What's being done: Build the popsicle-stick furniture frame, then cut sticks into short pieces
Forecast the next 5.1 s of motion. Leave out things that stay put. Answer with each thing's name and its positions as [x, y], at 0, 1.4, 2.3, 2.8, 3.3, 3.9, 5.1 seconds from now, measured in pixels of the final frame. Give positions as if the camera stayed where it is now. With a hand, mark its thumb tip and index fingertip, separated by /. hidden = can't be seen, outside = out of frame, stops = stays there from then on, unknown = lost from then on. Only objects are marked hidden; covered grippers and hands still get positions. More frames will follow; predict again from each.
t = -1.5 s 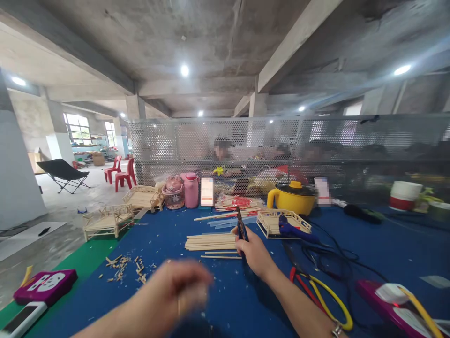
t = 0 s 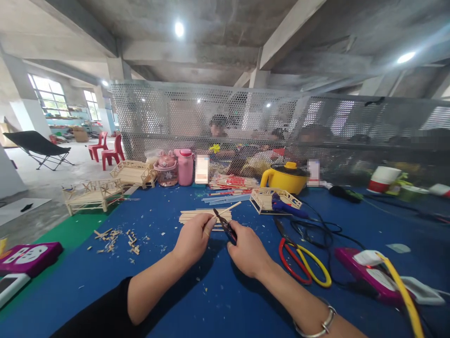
blue-handled cutting pliers: [227, 228] [245, 229] [249, 220] [249, 220] hidden hidden hidden
small bunch of thin wooden sticks: [224, 211] [220, 225] [220, 227] [210, 230] [214, 226] [233, 216] [216, 237]
left hand: [215, 218]/[218, 221] [205, 226]/[205, 228] [205, 230]/[207, 230] [194, 229]/[195, 232] [194, 223]/[194, 227] [220, 233]/[224, 233] [196, 239]/[199, 236]
right hand: [234, 243]/[226, 235] [258, 237]/[248, 209] [247, 222]/[256, 214] [230, 233]/[227, 236] [237, 229]/[231, 223] [235, 211]/[218, 204] [229, 241]/[225, 232]

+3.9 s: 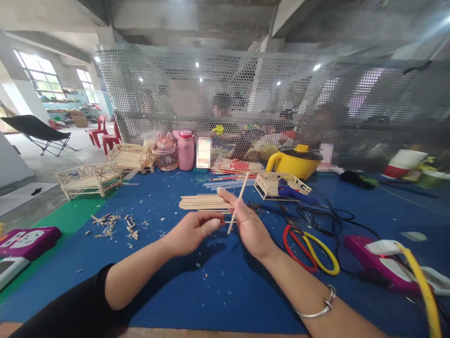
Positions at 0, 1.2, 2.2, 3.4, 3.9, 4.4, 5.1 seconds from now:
small bunch of thin wooden sticks: [238, 203] [218, 223] stops
left hand: [222, 221]/[227, 220] [197, 225]/[200, 221] [196, 220]/[199, 222] [204, 223]/[205, 223] [194, 222]/[197, 221] [198, 220]/[198, 224] [196, 221]/[197, 224]
right hand: [240, 198]/[221, 190] [231, 227]/[228, 218] [246, 219]/[238, 213] [239, 220]/[235, 222] [239, 221]/[234, 222] [240, 221]/[235, 219] [239, 223]/[238, 226]

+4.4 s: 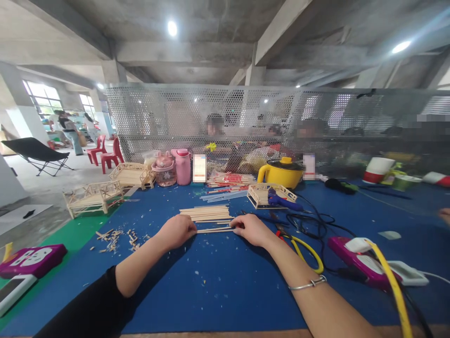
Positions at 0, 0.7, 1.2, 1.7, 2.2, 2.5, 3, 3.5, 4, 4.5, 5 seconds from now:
small bunch of thin wooden sticks: [214, 230] [212, 232] [212, 225] [214, 222] [213, 213] [216, 212] [219, 211] [219, 212] [210, 238] [208, 242] [200, 233]
left hand: [195, 231]/[195, 234] [193, 232]/[194, 235] [192, 216]/[195, 218] [197, 212]/[200, 203] [195, 208]/[194, 207] [199, 211]/[199, 211] [201, 212]/[201, 210] [200, 214]/[202, 213] [219, 241]/[218, 249] [218, 236]/[217, 242] [212, 227]/[210, 232]
right hand: [234, 230]/[229, 228] [233, 232]/[232, 235] [231, 230]/[233, 236] [228, 237]/[231, 240] [230, 216]/[231, 217] [232, 207]/[233, 207] [236, 204]/[239, 206] [237, 205]/[240, 206] [219, 226]/[222, 227] [226, 214]/[223, 220] [253, 205]/[258, 213]

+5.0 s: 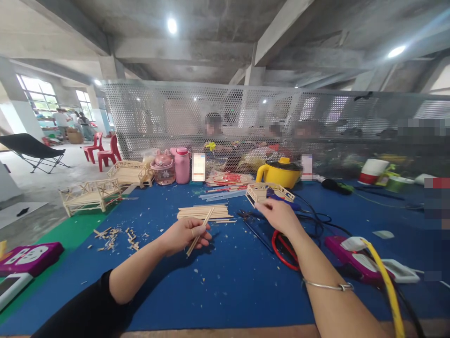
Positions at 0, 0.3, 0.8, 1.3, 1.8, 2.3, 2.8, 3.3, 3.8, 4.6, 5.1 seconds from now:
blue-handled cutting pliers: [251, 225] [249, 218] [225, 196] [233, 201] [229, 219] [227, 220] [223, 221] [237, 206] [246, 211] stops
small bunch of thin wooden sticks: [200, 232] [202, 232] [205, 230] [211, 237] [200, 228] [199, 230] [197, 229] [197, 228] [194, 209] [205, 204] [197, 213]
left hand: [212, 226]/[210, 230] [212, 227]/[211, 232] [215, 227]/[218, 231] [217, 236]/[220, 243] [211, 222]/[210, 230] [211, 224]/[210, 231] [211, 224]/[209, 231] [210, 224]/[208, 229] [199, 214]/[197, 220] [204, 212]/[203, 217] [209, 216]/[207, 218]
right hand: [253, 204]/[257, 212] [251, 227]/[254, 229] [234, 202]/[238, 215] [239, 241]/[215, 209] [243, 238]/[225, 211] [242, 238]/[220, 217] [235, 234]/[222, 215] [246, 222]/[234, 206] [259, 222]/[259, 204] [252, 221]/[256, 208] [242, 222]/[255, 213]

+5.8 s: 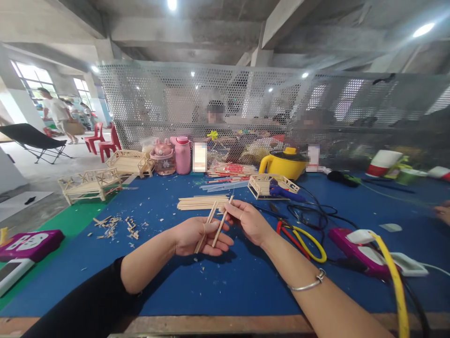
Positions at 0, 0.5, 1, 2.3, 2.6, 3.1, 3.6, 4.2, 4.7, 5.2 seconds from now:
red and yellow handled scissors: [292, 233] [292, 233] [292, 233] [292, 233] [292, 233] [292, 233] [292, 233] [286, 232] [296, 244] [283, 236]
small bunch of thin wooden sticks: [209, 226] [210, 228] [214, 234] [219, 201] [219, 202] [218, 215] [212, 230] [206, 220] [203, 218] [207, 219]
left hand: [223, 220]/[227, 228] [223, 219]/[230, 228] [230, 229]/[228, 242] [207, 201]/[209, 199] [205, 202]/[208, 200] [215, 211]/[222, 218] [224, 229]/[220, 241] [218, 219]/[215, 227] [214, 216]/[212, 223] [214, 219]/[215, 227]
right hand: [226, 203]/[225, 213] [217, 210]/[219, 224] [216, 216]/[213, 220] [233, 196]/[234, 196] [231, 197]/[230, 196] [223, 206]/[222, 209] [215, 219]/[214, 220] [277, 229]/[285, 228] [307, 259]/[292, 238] [284, 251]/[270, 224]

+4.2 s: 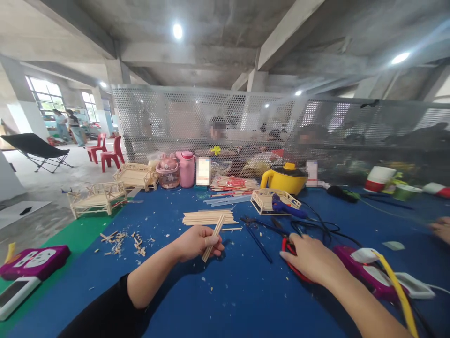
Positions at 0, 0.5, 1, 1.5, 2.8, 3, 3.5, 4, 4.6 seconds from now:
red and yellow handled scissors: [290, 250] [301, 262] [288, 256] [256, 242] [255, 245] [255, 246] [264, 252] [261, 256] [257, 242]
small bunch of thin wooden sticks: [213, 238] [210, 235] [214, 236] [217, 243] [219, 245] [218, 245] [218, 248] [223, 251] [218, 242]
left hand: [225, 237]/[221, 244] [221, 234]/[218, 241] [222, 237]/[221, 244] [226, 245]/[224, 251] [228, 249]/[225, 258] [229, 248]/[226, 258] [228, 249]/[224, 257] [235, 257]/[229, 267] [226, 243]/[226, 249]
right hand: [281, 247]/[289, 245] [312, 278]/[296, 256] [290, 271]/[274, 242] [247, 248]/[245, 239] [247, 251]/[248, 238] [246, 251]/[254, 245] [255, 255]/[271, 256] [251, 261]/[262, 262] [248, 249]/[252, 247]

